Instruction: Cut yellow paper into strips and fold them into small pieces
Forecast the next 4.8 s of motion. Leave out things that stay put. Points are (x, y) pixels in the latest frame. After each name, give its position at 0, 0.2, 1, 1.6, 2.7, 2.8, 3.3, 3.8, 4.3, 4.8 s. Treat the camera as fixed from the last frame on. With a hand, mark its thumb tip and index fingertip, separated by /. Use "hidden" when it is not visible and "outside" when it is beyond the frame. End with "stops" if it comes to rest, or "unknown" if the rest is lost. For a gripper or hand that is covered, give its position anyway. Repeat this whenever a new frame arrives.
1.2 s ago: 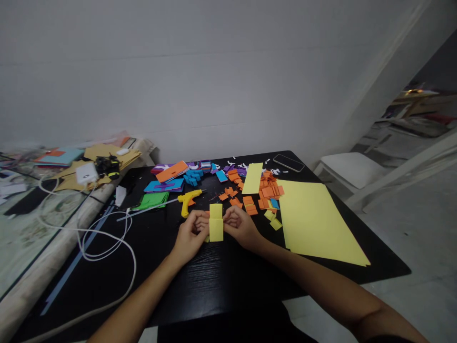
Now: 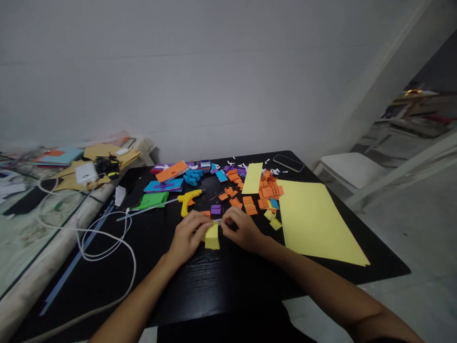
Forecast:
yellow paper strip: (212, 235) (208, 226) (216, 227) (215, 229) (216, 236) (217, 240) (213, 250) (218, 246) (219, 247) (220, 252)
left hand: (208, 223)/(212, 223) (204, 219)/(207, 219) (214, 226)/(212, 223) (216, 229)/(213, 229) (208, 226)/(213, 226) (209, 227)/(213, 226) (214, 226)/(215, 227) (213, 223)/(214, 226) (213, 223)/(214, 227) (216, 227)/(217, 230)
right hand: (224, 223)/(224, 225) (227, 216)/(228, 218) (217, 227)/(219, 224) (217, 227)/(220, 223) (219, 222)/(216, 220) (217, 225)/(216, 224) (216, 227)/(217, 226) (216, 231)/(221, 224) (216, 232)/(220, 224) (215, 234)/(218, 222)

